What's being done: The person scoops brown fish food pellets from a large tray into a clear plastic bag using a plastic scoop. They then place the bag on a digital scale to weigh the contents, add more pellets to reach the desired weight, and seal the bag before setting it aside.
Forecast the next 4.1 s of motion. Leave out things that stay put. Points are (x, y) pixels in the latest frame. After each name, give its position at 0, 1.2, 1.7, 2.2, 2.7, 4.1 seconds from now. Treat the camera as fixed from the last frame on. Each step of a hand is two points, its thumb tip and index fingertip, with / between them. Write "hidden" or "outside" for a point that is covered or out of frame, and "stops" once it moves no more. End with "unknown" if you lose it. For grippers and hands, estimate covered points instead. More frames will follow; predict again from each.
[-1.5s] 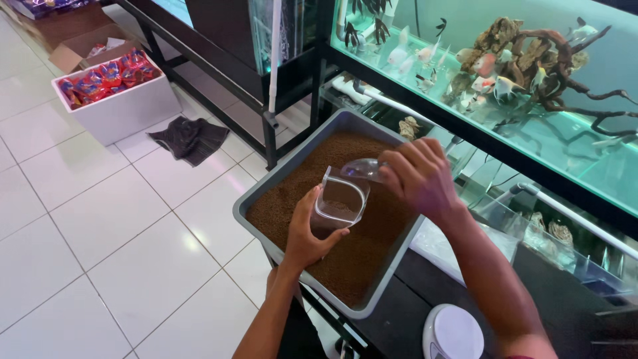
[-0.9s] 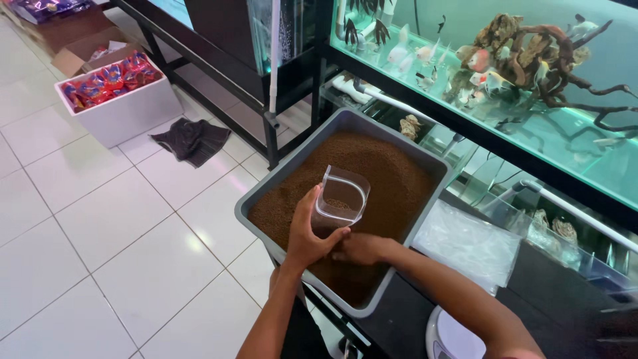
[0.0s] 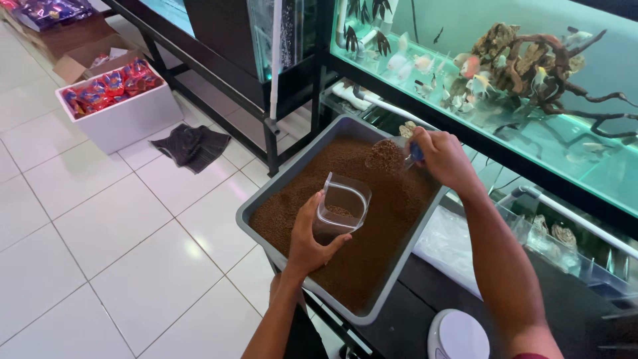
clear bottle scoop with blue cap: (390, 158) hidden (377, 210) (388, 164) (375, 167) (394, 160)
right hand: (411, 126)/(407, 158) (340, 251)/(351, 248) (372, 197)/(377, 214) (409, 138)/(405, 163) (393, 167)/(400, 160) (415, 131)/(410, 160)

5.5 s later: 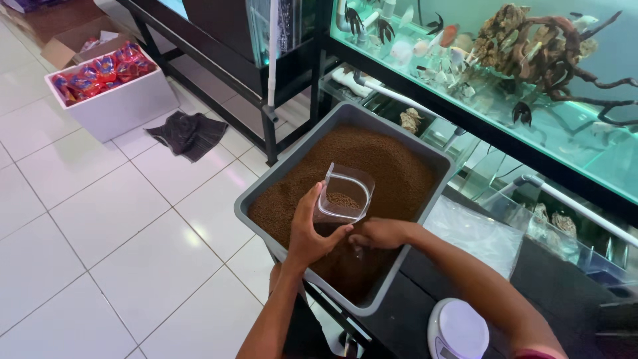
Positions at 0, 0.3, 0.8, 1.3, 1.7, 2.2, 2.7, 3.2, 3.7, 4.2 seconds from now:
clear bottle scoop with blue cap: (358, 251) (397, 194) (370, 167) (389, 156) (384, 180) (379, 207) (381, 158) (350, 193) hidden hidden
right hand: (343, 241)/(357, 253) (392, 173)/(397, 195) (385, 145)/(391, 163) (406, 150)/(410, 152) (346, 246)/(361, 246) (375, 189)/(383, 211) (405, 129)/(399, 158) (366, 201)/(373, 182) (375, 184)/(379, 175) (353, 227)/(366, 230)

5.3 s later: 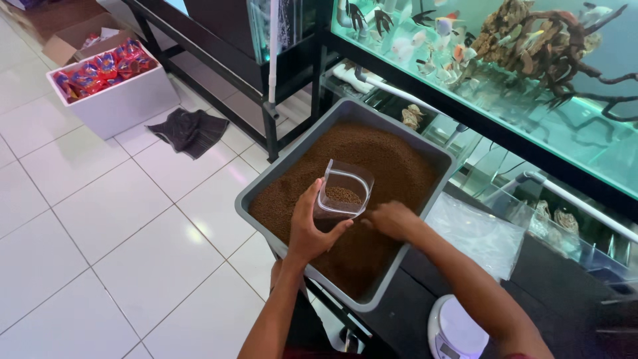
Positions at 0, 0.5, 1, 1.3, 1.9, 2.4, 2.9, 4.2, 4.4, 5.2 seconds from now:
clear zip bag of pellets: (342, 196) (343, 196) (343, 197) (344, 198) (345, 197) (344, 197) (345, 196) (342, 203) (352, 202) (572, 303)
clear bottle scoop with blue cap: hidden (384, 210) (394, 157) (351, 180) (364, 202) (373, 216) (396, 153) hidden hidden (348, 230)
left hand: (353, 223)/(318, 180) (354, 223)/(319, 181) (352, 222)/(317, 180) (352, 223)/(317, 179) (355, 224)/(320, 179) (355, 224)/(320, 180) (355, 222)/(321, 178) (319, 201)/(313, 170) (331, 203)/(325, 173) (558, 283)/(544, 248)
right hand: (363, 219)/(379, 230) (380, 195)/(388, 216) (414, 125)/(411, 159) (363, 170)/(371, 164) (357, 228)/(372, 226) (369, 203)/(376, 217) (415, 119)/(414, 155) (320, 256)/(337, 218) (328, 242)/(334, 226) (524, 324)/(545, 294)

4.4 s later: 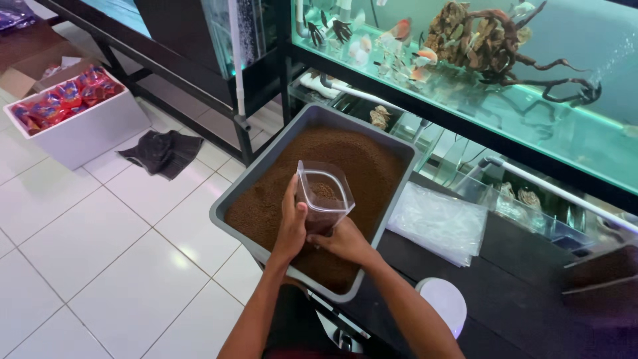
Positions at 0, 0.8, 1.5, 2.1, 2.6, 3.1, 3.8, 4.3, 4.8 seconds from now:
clear zip bag of pellets: (323, 198) (530, 267) (547, 351) outside (531, 357) (545, 356) (551, 352) (535, 348) (544, 347)
left hand: (301, 200)/(296, 174) (510, 248)/(499, 220) (521, 328)/(520, 303) outside/(541, 321) outside/(515, 333) outside/(526, 331) outside/(526, 312) outside/(519, 324) (500, 345)/(499, 288)
right hand: (305, 240)/(310, 225) (489, 292)/(504, 262) outside/(562, 354) outside/(566, 349) outside/(529, 358) outside outside/(575, 354) outside/(535, 353) outside

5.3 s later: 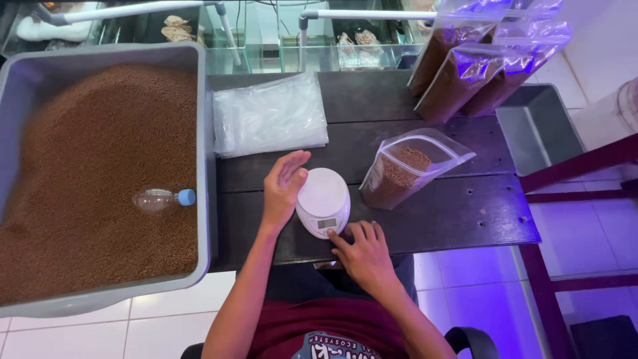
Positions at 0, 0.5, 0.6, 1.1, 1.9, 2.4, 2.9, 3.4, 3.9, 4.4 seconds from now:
clear zip bag of pellets: (404, 172) (404, 172) (404, 172) (404, 170) (405, 170) (405, 171) (352, 163) (334, 169) stops
left hand: (309, 171)/(303, 151) (308, 170)/(306, 153) (308, 169)/(307, 152) (377, 201)/(366, 139) (386, 201)/(386, 159) (385, 200)/(384, 158) (338, 195)/(329, 161) (296, 195)/(287, 143) (282, 182)/(287, 170) (285, 184)/(290, 172)
right hand: (333, 250)/(331, 234) (333, 250)/(331, 234) (333, 245)/(336, 232) (379, 204)/(419, 154) (384, 207)/(406, 176) (385, 207)/(405, 178) (341, 207)/(362, 165) (383, 175)/(363, 144) (374, 164)/(372, 149) (358, 170)/(353, 168)

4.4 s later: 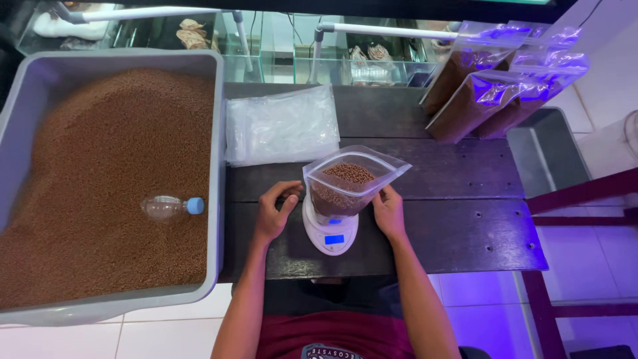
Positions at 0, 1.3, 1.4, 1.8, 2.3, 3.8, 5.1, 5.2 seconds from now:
clear zip bag of pellets: (347, 184) (342, 180) (335, 181) (275, 186) (263, 203) (352, 178) (348, 190) (348, 190)
left hand: (297, 195)/(302, 184) (340, 216)/(322, 180) (336, 217)/(316, 184) (265, 229)/(253, 186) (241, 232)/(260, 191) (349, 211)/(324, 165) (269, 188)/(292, 175) (269, 188)/(292, 174)
right hand: (369, 184)/(364, 182) (342, 220)/(355, 187) (338, 223)/(350, 188) (316, 249)/(325, 183) (311, 250)/(291, 192) (333, 230)/(346, 194) (370, 186)/(364, 177) (370, 187)/(364, 178)

